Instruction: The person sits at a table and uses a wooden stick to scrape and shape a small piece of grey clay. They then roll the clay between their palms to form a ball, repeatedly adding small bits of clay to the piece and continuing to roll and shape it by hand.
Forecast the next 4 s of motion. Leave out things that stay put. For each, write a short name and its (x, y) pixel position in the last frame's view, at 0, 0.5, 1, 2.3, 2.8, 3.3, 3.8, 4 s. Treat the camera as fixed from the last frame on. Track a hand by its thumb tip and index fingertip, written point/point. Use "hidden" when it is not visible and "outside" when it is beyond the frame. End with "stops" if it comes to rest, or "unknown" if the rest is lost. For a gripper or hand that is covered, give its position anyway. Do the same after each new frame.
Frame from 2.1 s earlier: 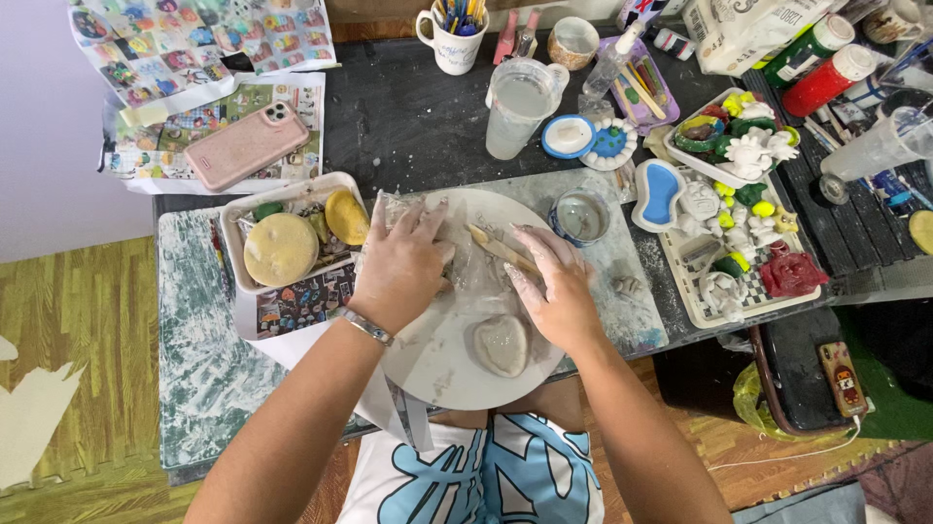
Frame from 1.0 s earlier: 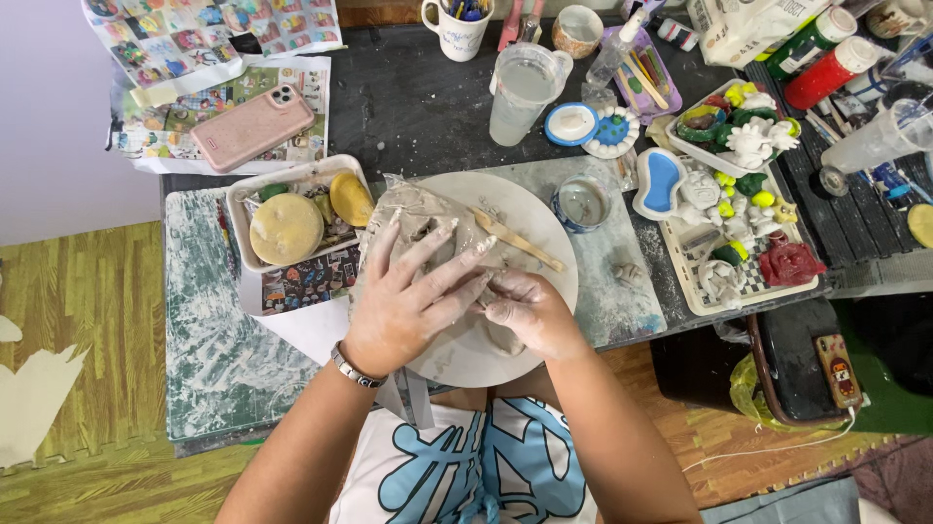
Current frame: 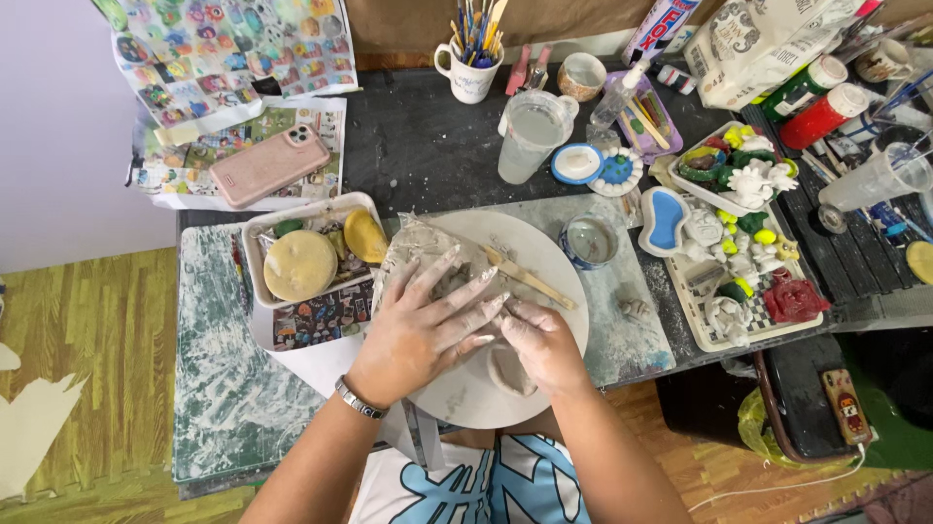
small piece of grey clay: (496, 320) (505, 287) hidden hidden (530, 112) (404, 388) hidden hidden
left hand: (482, 344)/(498, 303) (491, 354)/(482, 268) (463, 315)/(436, 248) (463, 327)/(437, 254) (470, 328)/(453, 251) (347, 346)/(382, 262) (355, 375)/(389, 311) (396, 359)/(415, 312)
right hand: (505, 320)/(486, 302) (517, 285)/(499, 272) (520, 112)/(532, 104) (523, 113)/(547, 107) (508, 122)/(526, 100) (396, 408)/(383, 355) (371, 424)/(372, 339) (378, 418)/(408, 319)

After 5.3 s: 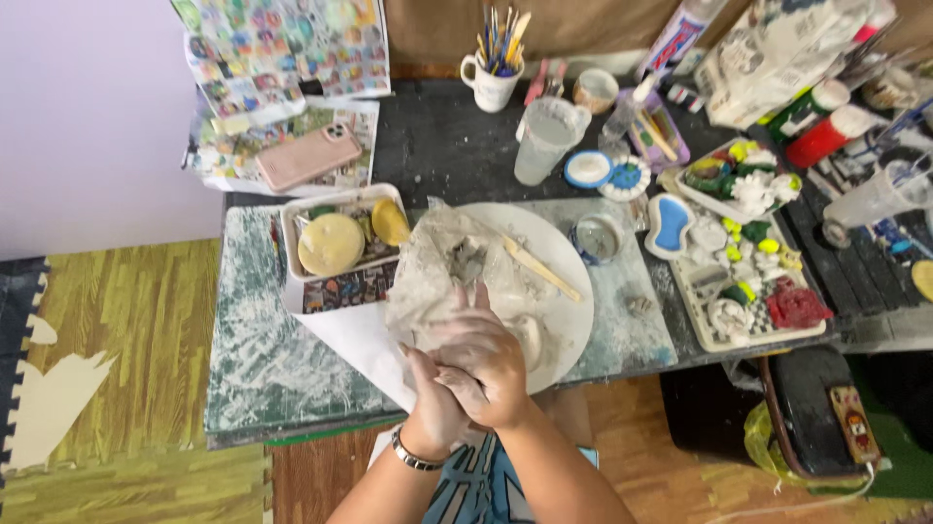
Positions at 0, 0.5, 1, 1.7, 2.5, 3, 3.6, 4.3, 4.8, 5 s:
left hand: (412, 347)/(465, 311) (392, 354)/(443, 303) (357, 441)/(394, 348) (402, 442)/(435, 379) (414, 440)/(440, 388) (450, 477)/(465, 392) (404, 441)/(450, 392) (488, 467)/(520, 423) (465, 499)/(489, 423) (458, 501)/(499, 426)
right hand: (437, 373)/(435, 356) (512, 312)/(492, 306) outside/(454, 455) outside/(411, 433) (423, 485)/(423, 392) outside (423, 522)/(420, 435) outside/(500, 500) outside/(504, 497) outside/(509, 494)

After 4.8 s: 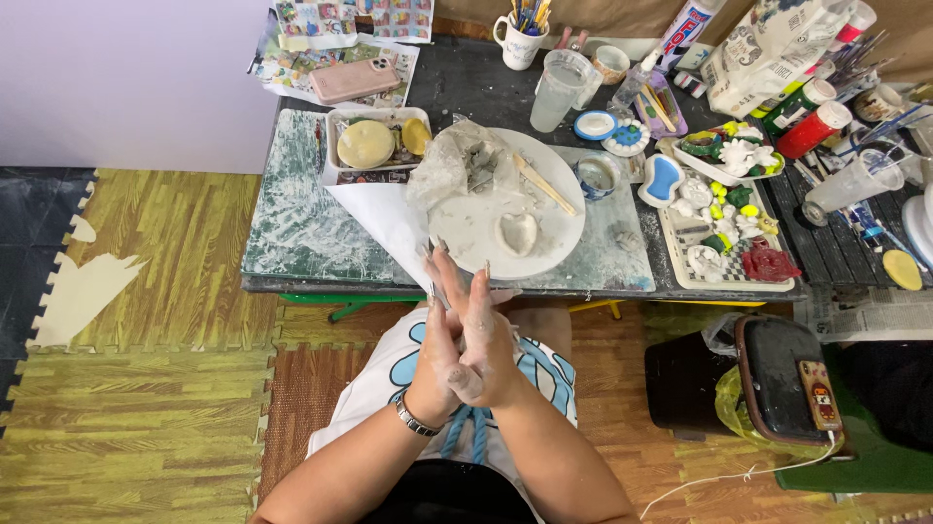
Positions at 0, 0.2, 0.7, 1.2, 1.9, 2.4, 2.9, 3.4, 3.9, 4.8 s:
left hand: (455, 315)/(481, 275) (450, 312)/(490, 275) (434, 283)/(496, 271) (474, 310)/(497, 270) (472, 286)/(481, 251) (482, 302)/(514, 274) (411, 289)/(467, 255) (416, 271)/(507, 264) (416, 274)/(499, 270) (457, 305)/(511, 274)
right hand: (447, 364)/(489, 266) (463, 383)/(493, 271) (464, 395)/(478, 288) (467, 410)/(462, 290) (571, 306)/(524, 224) (521, 338)/(565, 249) (469, 381)/(443, 270) (480, 384)/(476, 279) (469, 385)/(455, 290) (510, 319)/(529, 284)

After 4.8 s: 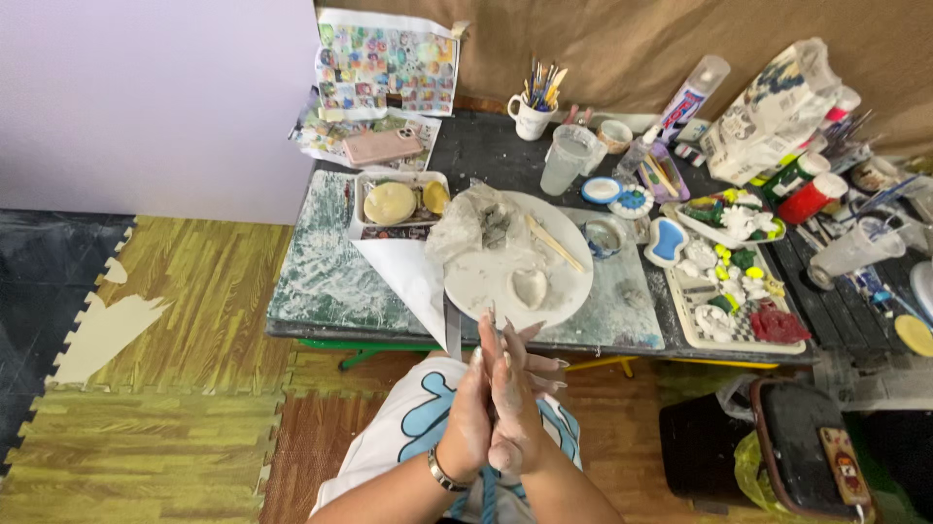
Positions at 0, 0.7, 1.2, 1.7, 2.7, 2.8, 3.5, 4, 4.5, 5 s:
small piece of grey clay: hidden hidden hidden hidden hidden (474, 372) (482, 394) (508, 367) (501, 365) (498, 356)
left hand: (471, 351)/(522, 325) (444, 345)/(507, 362) (441, 351)/(508, 352) (473, 353)/(521, 325) (445, 327)/(484, 379) (448, 333)/(491, 375) (470, 332)/(511, 325) (523, 379)/(493, 365) (520, 379)/(486, 367) (501, 362)/(484, 361)
right hand: (521, 368)/(539, 335) (487, 474)/(478, 378) (483, 469)/(471, 366) (495, 457)/(504, 340) (516, 367)/(503, 335) (501, 371)/(505, 333) (474, 405)/(496, 390) (514, 356)/(513, 380) (513, 356)/(500, 372) (502, 354)/(495, 369)

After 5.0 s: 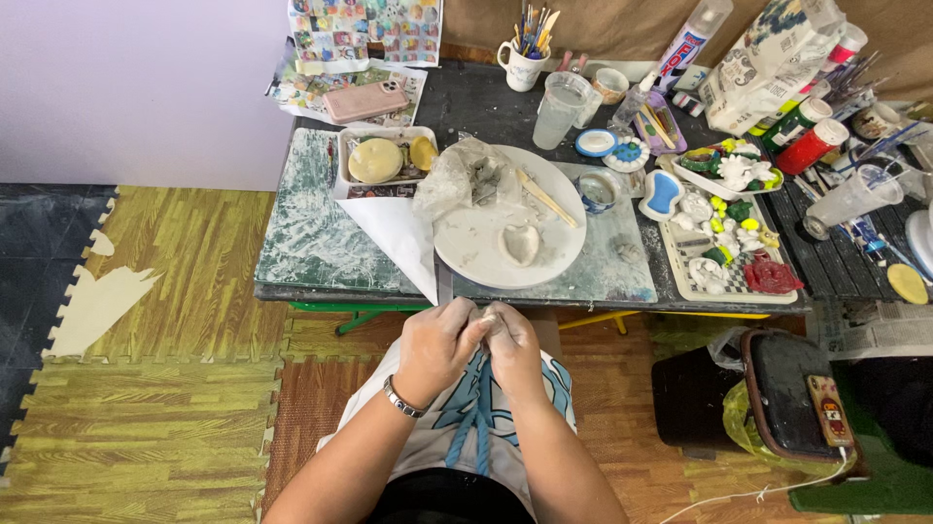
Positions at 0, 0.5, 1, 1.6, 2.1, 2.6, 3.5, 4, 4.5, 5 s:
small piece of grey clay: (487, 314) (459, 301) (439, 282) (441, 286) (463, 306) (503, 312) (529, 298) (522, 288) (509, 288) (462, 284)
paper sheet printed with dark colourful pictures: (391, 226) (391, 226) (391, 226) (391, 226) (391, 226) (391, 226) (390, 242) (392, 246) (387, 245) (379, 231)
left hand: (490, 320)/(472, 319) (456, 296)/(456, 301) (424, 281)/(441, 280) (429, 280)/(448, 274) (446, 297)/(463, 321) (449, 286)/(439, 321) (351, 271)/(341, 252) (347, 311)/(336, 273) (390, 308)/(381, 296) (436, 271)/(438, 272)
right hand: (492, 312)/(485, 328) (468, 296)/(466, 317) (477, 230)/(475, 197) (478, 212)/(473, 186) (449, 335)/(453, 276) (496, 307)/(495, 289) (521, 296)/(515, 294) (515, 287)/(509, 289) (502, 287)/(498, 297) (456, 287)/(453, 296)

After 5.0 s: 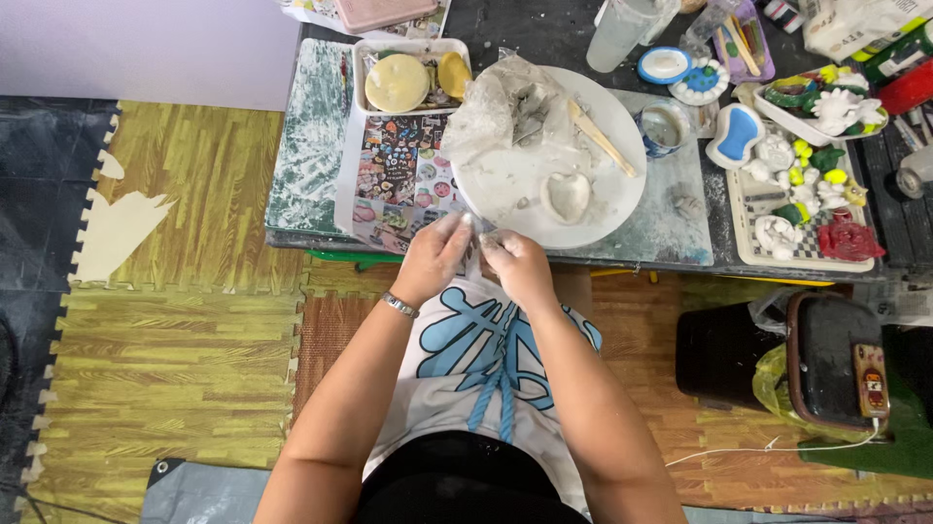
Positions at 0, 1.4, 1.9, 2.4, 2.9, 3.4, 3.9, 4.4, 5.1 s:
small piece of grey clay: (493, 240) (474, 228) (473, 264) (506, 305) (524, 309) (532, 328) hidden hidden hidden
left hand: (466, 228)/(467, 226) (467, 230)/(477, 218) (472, 250)/(489, 257) (500, 293)/(507, 311) (506, 300)/(513, 322) (473, 272)/(493, 237) (492, 320)/(479, 223) (509, 395)/(543, 268) (504, 317)/(530, 252)
right hand: (486, 244)/(482, 253) (531, 179)/(511, 147) (479, 276)/(463, 236) (500, 315)/(486, 287) (540, 291)/(534, 282) (521, 326)/(520, 313) (505, 389)/(485, 296) (542, 381)/(589, 275) (575, 403)/(622, 282)

